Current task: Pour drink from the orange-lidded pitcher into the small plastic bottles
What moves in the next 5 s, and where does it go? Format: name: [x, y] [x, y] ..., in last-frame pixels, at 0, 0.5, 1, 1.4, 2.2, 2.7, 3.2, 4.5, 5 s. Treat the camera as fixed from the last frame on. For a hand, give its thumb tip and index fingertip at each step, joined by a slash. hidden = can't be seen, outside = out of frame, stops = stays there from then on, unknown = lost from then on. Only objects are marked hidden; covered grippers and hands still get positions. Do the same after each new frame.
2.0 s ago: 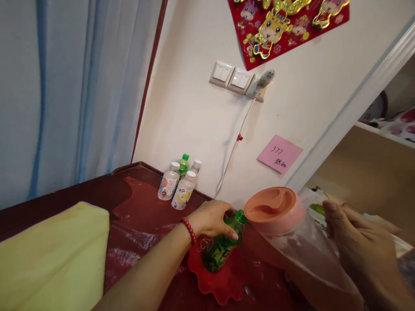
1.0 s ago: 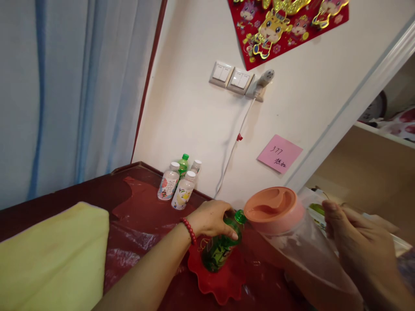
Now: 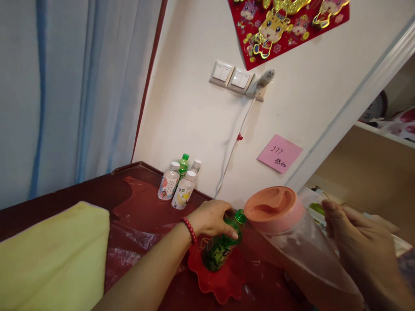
clear pitcher with orange lid: [300, 247] [300, 247] [300, 247] [300, 247] [299, 247] [298, 243] [303, 235] [308, 236] [306, 240]
green plastic bottle: [222, 242] [222, 242] [223, 242] [223, 242] [222, 242] [224, 241] [232, 238] [236, 239] [230, 238]
left hand: [238, 240]/[234, 220] [239, 241]/[235, 219] [239, 241]/[234, 220] [239, 240]/[235, 219] [239, 241]/[235, 220] [237, 238]/[234, 218] [240, 229]/[241, 215] [245, 232]/[245, 217] [239, 234]/[240, 218]
right hand: [324, 202]/[338, 230] [326, 203]/[339, 232] [324, 202]/[339, 231] [324, 202]/[340, 232] [324, 202]/[339, 231] [324, 200]/[336, 228] [329, 195]/[349, 226] [327, 193]/[343, 222] [329, 196]/[347, 227]

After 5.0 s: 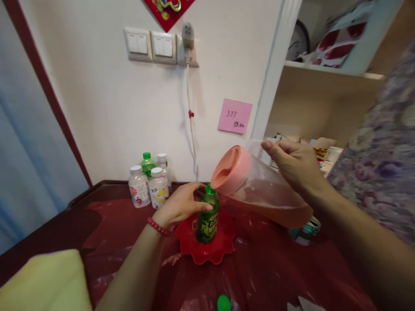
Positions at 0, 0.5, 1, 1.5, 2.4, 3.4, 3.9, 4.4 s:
clear pitcher with orange lid: [259, 187] [258, 190] [259, 190] [259, 190] [260, 190] [259, 188] [258, 186] [255, 196]
right hand: [265, 142]/[285, 162] [263, 145]/[282, 164] [265, 144]/[284, 164] [264, 144]/[283, 163] [265, 145]/[284, 163] [264, 143]/[283, 162] [264, 143]/[289, 164] [290, 161]/[286, 181]

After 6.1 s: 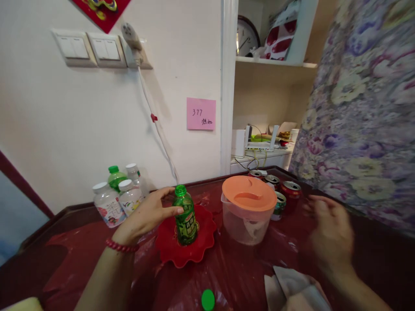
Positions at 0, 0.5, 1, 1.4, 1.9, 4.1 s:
green plastic bottle: [185, 216] [183, 218] [179, 223] [175, 225] stops
green bottle cap: [207, 300] [202, 290] [196, 280] [181, 186] [180, 190] hidden
left hand: [187, 208]/[186, 195] [184, 210]/[185, 195] [184, 214]/[182, 197] [183, 216]/[183, 199] [183, 216]/[182, 199] [179, 213]/[184, 195]
right hand: [318, 203]/[312, 201] [201, 302]/[197, 292] [195, 290]/[185, 279] [185, 188]/[173, 190] [183, 192]/[175, 198] [168, 195]/[183, 188]

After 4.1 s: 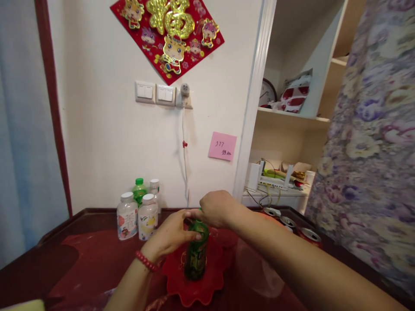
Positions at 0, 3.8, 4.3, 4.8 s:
green plastic bottle: [197, 250] [327, 259] stops
clear bottle with yellow-and-white label: [148, 218] [149, 220] [153, 221] [165, 206]
white bottle cap: [148, 198] [150, 200] [157, 203] [195, 203]
left hand: [199, 236]/[204, 218] [155, 218]/[144, 201] [159, 220]/[148, 205] [164, 219]/[180, 193]

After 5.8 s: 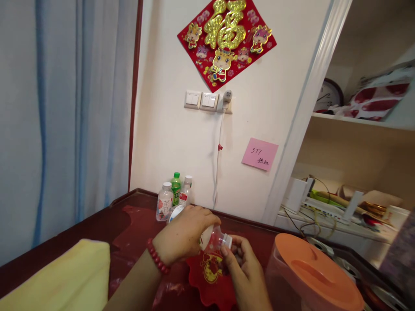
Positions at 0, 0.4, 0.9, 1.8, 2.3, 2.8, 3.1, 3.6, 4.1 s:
clear bottle with yellow-and-white label: [198, 231] [197, 231] [197, 228] [196, 226] [193, 217] [220, 232] [220, 241] [224, 238] [224, 238]
left hand: [199, 240]/[221, 228] [198, 239]/[219, 226] [196, 238]/[220, 223] [194, 237]/[215, 219] [191, 229]/[202, 203] [225, 244]/[225, 213] [223, 249]/[223, 220] [217, 238]/[216, 204] [241, 267]/[248, 240]
right hand: [224, 247]/[222, 242] [221, 252]/[225, 233] [224, 250]/[229, 231] [229, 249]/[233, 232] unknown

